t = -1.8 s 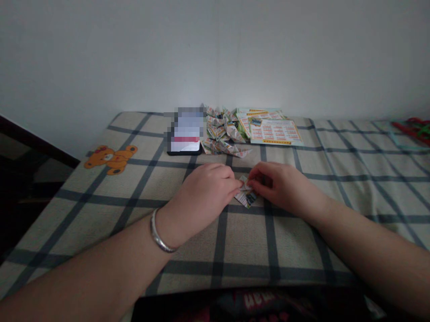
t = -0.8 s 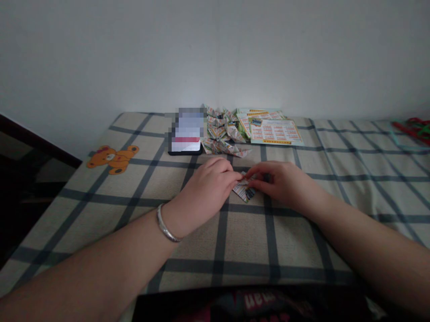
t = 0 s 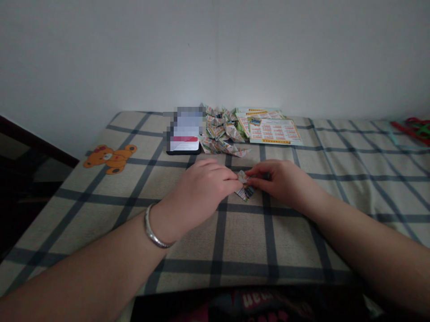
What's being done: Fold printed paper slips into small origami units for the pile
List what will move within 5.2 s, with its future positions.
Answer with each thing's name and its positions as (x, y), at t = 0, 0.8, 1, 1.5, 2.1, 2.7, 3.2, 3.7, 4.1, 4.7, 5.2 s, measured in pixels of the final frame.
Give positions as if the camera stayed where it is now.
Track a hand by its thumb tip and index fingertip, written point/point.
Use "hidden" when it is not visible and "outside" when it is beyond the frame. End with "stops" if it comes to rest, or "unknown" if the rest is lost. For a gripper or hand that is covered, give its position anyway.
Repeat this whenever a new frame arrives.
small folded printed paper slip: (245, 186) (244, 186) (244, 186) (243, 185) (243, 184) (243, 185) (242, 185) (243, 184) (243, 186) (245, 178) (246, 177)
left hand: (234, 186)/(242, 186) (231, 191)/(239, 188) (232, 191)/(240, 188) (230, 191)/(237, 190) (225, 187)/(236, 187) (220, 186)/(230, 189) (222, 185)/(229, 189) (226, 184)/(229, 187) (233, 188)/(238, 175) (236, 179)/(241, 170) (234, 176)/(237, 179)
right hand: (249, 180)/(246, 178) (254, 182)/(249, 182) (254, 183)/(247, 185) (254, 185)/(244, 186) (264, 185)/(255, 188) (267, 185)/(256, 190) (262, 186)/(255, 188) (255, 184)/(254, 180) (256, 184)/(256, 184) (256, 180)/(255, 177) (255, 180)/(255, 177)

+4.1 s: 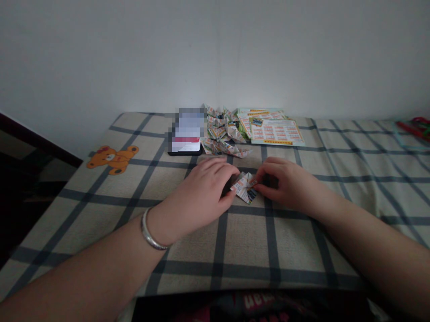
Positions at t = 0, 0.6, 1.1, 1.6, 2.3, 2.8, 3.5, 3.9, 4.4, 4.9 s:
small folded printed paper slip: (245, 187) (247, 179) (248, 178) (247, 178) (246, 176) (243, 191) (244, 191) (244, 192) (245, 191) (245, 188)
left hand: (234, 189)/(240, 176) (237, 180)/(242, 172) (236, 177)/(239, 180) (237, 179)/(237, 182) (231, 174)/(234, 175) (233, 190)/(235, 191) (238, 202)/(234, 194) (237, 200)/(234, 197) (237, 199)/(234, 201) (237, 195)/(233, 200)
right hand: (258, 186)/(258, 185) (258, 181)/(256, 179) (257, 182)/(257, 179) (259, 185)/(258, 186) (261, 180)/(258, 178) (255, 199)/(251, 198) (253, 203)/(252, 197) (255, 203)/(255, 202) (254, 205)/(254, 204) (252, 195)/(254, 195)

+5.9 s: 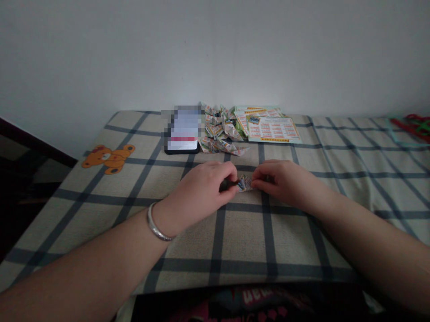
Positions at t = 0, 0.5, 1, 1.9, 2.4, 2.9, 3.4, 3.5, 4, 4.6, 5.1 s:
left hand: (234, 187)/(234, 183) (236, 190)/(239, 187) (238, 189)/(238, 189) (239, 189)/(243, 185) (240, 190)/(242, 187) (235, 193)/(239, 192) (233, 196)/(235, 195) (233, 195)/(235, 195) (234, 189)/(239, 181) (234, 191)/(230, 194) (233, 190)/(232, 188)
right hand: (254, 184)/(254, 185) (254, 183)/(254, 185) (253, 185)/(247, 185) (251, 188)/(250, 181) (251, 187)/(249, 188) (251, 188)/(253, 190) (254, 192)/(256, 199) (255, 191)/(256, 199) (251, 187)/(245, 179) (250, 184)/(250, 189) (250, 182)/(252, 183)

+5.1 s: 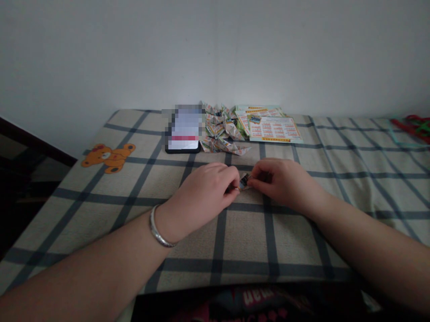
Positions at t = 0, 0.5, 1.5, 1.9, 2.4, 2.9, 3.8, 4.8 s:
left hand: (235, 190)/(234, 188) (237, 193)/(236, 193) (234, 185)/(238, 184) (234, 185)/(237, 185) (231, 190)/(239, 188) (233, 191)/(236, 191) (228, 187)/(235, 187) (228, 183)/(233, 182)
right hand: (252, 181)/(253, 183) (255, 179)/(256, 180) (250, 183)/(246, 184) (247, 183)/(245, 186) (249, 182)/(246, 185) (252, 187)/(247, 188) (266, 186)/(259, 188) (252, 184)/(244, 174)

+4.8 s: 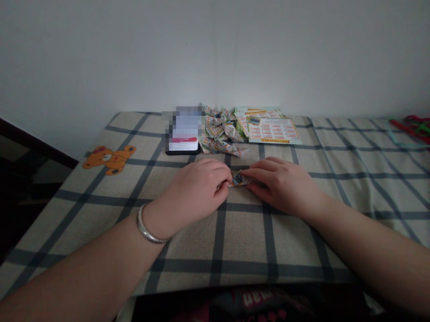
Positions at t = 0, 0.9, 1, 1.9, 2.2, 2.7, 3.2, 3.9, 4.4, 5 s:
small folded printed paper slip: (239, 179) (240, 181) (240, 181) (245, 177) (243, 174) (242, 173) (240, 178) (237, 186) (234, 186) (231, 183)
left hand: (227, 184)/(231, 183) (235, 183)/(236, 179) (234, 182)/(235, 181) (239, 182)/(242, 172) (236, 182)/(243, 169) (239, 181)/(243, 169) (237, 181)/(242, 172) (234, 186)/(241, 181) (231, 187)/(233, 187) (227, 183)/(234, 171)
right hand: (250, 184)/(243, 175) (252, 184)/(241, 181) (251, 185)/(240, 182) (246, 182)/(249, 181) (245, 183)/(247, 183) (246, 179)/(246, 175) (247, 178)/(248, 178) (247, 183)/(241, 183) (244, 190)/(239, 190) (240, 191)/(240, 189)

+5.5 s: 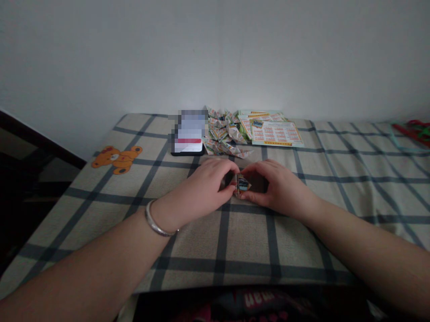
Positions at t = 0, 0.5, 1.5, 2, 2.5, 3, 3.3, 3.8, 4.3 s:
small folded printed paper slip: (242, 185) (245, 184) (248, 175) (245, 170) (247, 166) (251, 169) (248, 171) (250, 179) (250, 173)
left hand: (232, 184)/(239, 175) (238, 185)/(241, 180) (240, 177)/(240, 178) (238, 172)/(237, 176) (241, 168)/(238, 174) (244, 172)/(244, 173) (241, 174)/(242, 177) (244, 179)/(246, 181) (240, 169)/(241, 171)
right hand: (240, 195)/(242, 179) (243, 195)/(241, 187) (246, 181)/(250, 183) (241, 179)/(248, 182) (243, 172)/(247, 180) (251, 174)/(252, 178) (253, 175)/(249, 174) (253, 182)/(251, 182) (257, 169)/(257, 171)

